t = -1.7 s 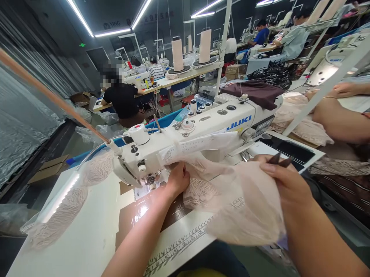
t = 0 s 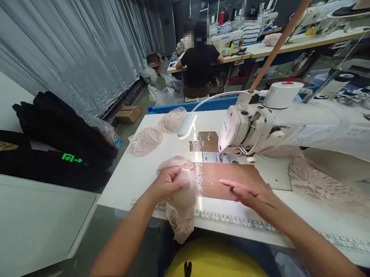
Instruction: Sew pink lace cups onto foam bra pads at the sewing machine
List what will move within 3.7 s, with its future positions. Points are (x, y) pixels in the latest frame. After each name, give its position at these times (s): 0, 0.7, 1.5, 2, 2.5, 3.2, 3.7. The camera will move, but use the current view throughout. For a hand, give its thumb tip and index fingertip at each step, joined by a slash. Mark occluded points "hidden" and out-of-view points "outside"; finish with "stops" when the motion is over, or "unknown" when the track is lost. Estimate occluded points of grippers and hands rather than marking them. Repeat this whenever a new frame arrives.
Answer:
pink lace cup with foam pad: (183, 212) (183, 209) (229, 213) (243, 223) (250, 198) (226, 218) (230, 228)
pink lace cup with foam pad: (176, 165) (192, 172) (206, 174) (215, 178) (160, 170) stops
left hand: (189, 180)/(192, 172) (196, 196)/(202, 190) (219, 194)/(212, 169) (218, 191)/(219, 182) (190, 194)/(189, 166) (214, 251)/(214, 190) (207, 230)/(216, 195)

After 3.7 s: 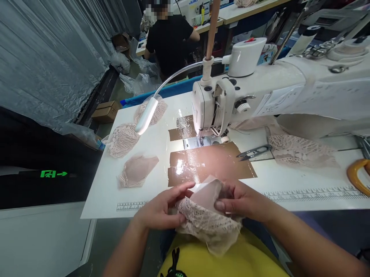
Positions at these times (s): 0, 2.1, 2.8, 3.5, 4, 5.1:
pink lace cup with foam pad: (208, 215) (201, 199) (212, 174) (194, 207) (194, 206) (187, 152)
left hand: (187, 222)/(195, 183) (168, 170)/(183, 170) (177, 219)/(172, 218) (194, 206)/(194, 199) (195, 191)/(194, 195) (213, 161)/(206, 163)

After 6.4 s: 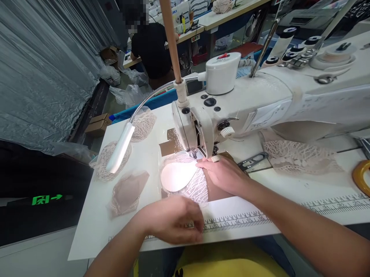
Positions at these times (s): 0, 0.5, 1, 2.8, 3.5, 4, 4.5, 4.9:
pink lace cup with foam pad: (184, 178) (184, 183) (180, 174) (156, 177) (156, 177) (155, 176) (116, 205) (116, 205)
pink lace cup with foam pad: (128, 192) (128, 192) (128, 192) (132, 221) (184, 201) (212, 215) (200, 211) (187, 218)
left hand: (203, 235)/(204, 235) (193, 173)/(198, 165) (189, 168)/(195, 160) (120, 227)/(119, 232) (182, 221)/(184, 228) (181, 185)/(179, 175) (167, 244)/(163, 198) (165, 234)/(179, 214)
right hand: (210, 167)/(197, 169) (207, 167)/(197, 168) (208, 166)/(196, 162) (182, 208)/(177, 184) (190, 213)/(180, 200) (218, 212)/(205, 200) (213, 251)/(213, 256) (204, 213)/(206, 211)

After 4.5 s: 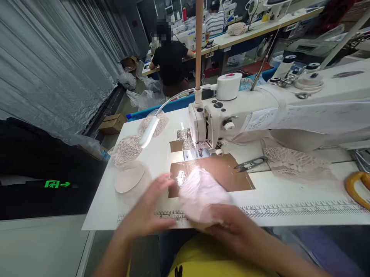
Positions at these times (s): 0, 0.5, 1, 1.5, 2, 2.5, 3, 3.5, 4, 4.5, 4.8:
pink lace cup with foam pad: (202, 197) (188, 201) (204, 216) (193, 195) (195, 190) (191, 212) (191, 214) (193, 213) (197, 210) (181, 165) (184, 163)
left hand: (172, 218)/(171, 182) (173, 204)/(185, 194) (186, 222)/(194, 196) (176, 200)/(183, 196) (201, 218)/(201, 207) (190, 210)/(187, 199) (189, 202)/(191, 203) (192, 203)/(192, 202) (183, 181)/(180, 188) (192, 164)/(193, 169) (205, 174)/(202, 176)
right hand: (211, 222)/(211, 228) (207, 192)/(208, 193) (206, 201)/(207, 198) (210, 186)/(210, 195) (208, 183)/(207, 182) (193, 207)/(189, 207) (191, 196)/(197, 205) (191, 196)/(195, 203) (200, 182)/(200, 186) (216, 164)/(210, 168) (212, 169)/(204, 170)

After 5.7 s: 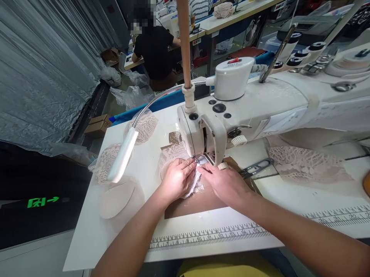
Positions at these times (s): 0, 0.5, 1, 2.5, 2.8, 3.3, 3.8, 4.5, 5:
pink lace cup with foam pad: (182, 172) (176, 166) (191, 210) (196, 205) (192, 200) (187, 189) (178, 187) stops
left hand: (194, 171)/(200, 166) (186, 168)/(189, 156) (185, 185)/(190, 176) (196, 181)/(197, 167) (193, 180)/(197, 165) (185, 183)/(195, 174) (194, 188)/(192, 194) (202, 198)/(207, 190) (205, 200)/(208, 188)
right hand: (214, 175)/(201, 170) (214, 174)/(201, 170) (213, 185)/(203, 188) (213, 178)/(209, 180) (213, 176)/(207, 178) (218, 176)/(207, 178) (219, 191)/(208, 191) (226, 198)/(210, 196) (223, 192)/(209, 191)

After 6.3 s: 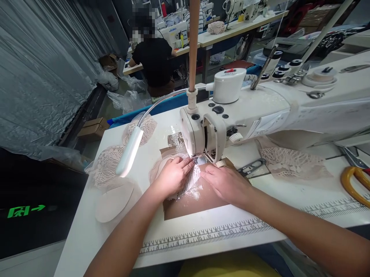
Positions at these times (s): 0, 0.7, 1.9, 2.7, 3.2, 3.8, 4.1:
pink lace cup with foam pad: (178, 175) (174, 168) (185, 190) (185, 192) (182, 181) (179, 172) (178, 171)
left hand: (185, 174)/(195, 163) (186, 170)/(196, 163) (195, 175)/(197, 168) (194, 183)/(197, 170) (188, 178)/(197, 167) (190, 175)/(197, 166) (193, 173)/(196, 163)
right hand: (212, 177)/(206, 180) (210, 170)/(198, 168) (208, 173)/(200, 173) (208, 173)/(200, 173) (210, 171)/(199, 168) stops

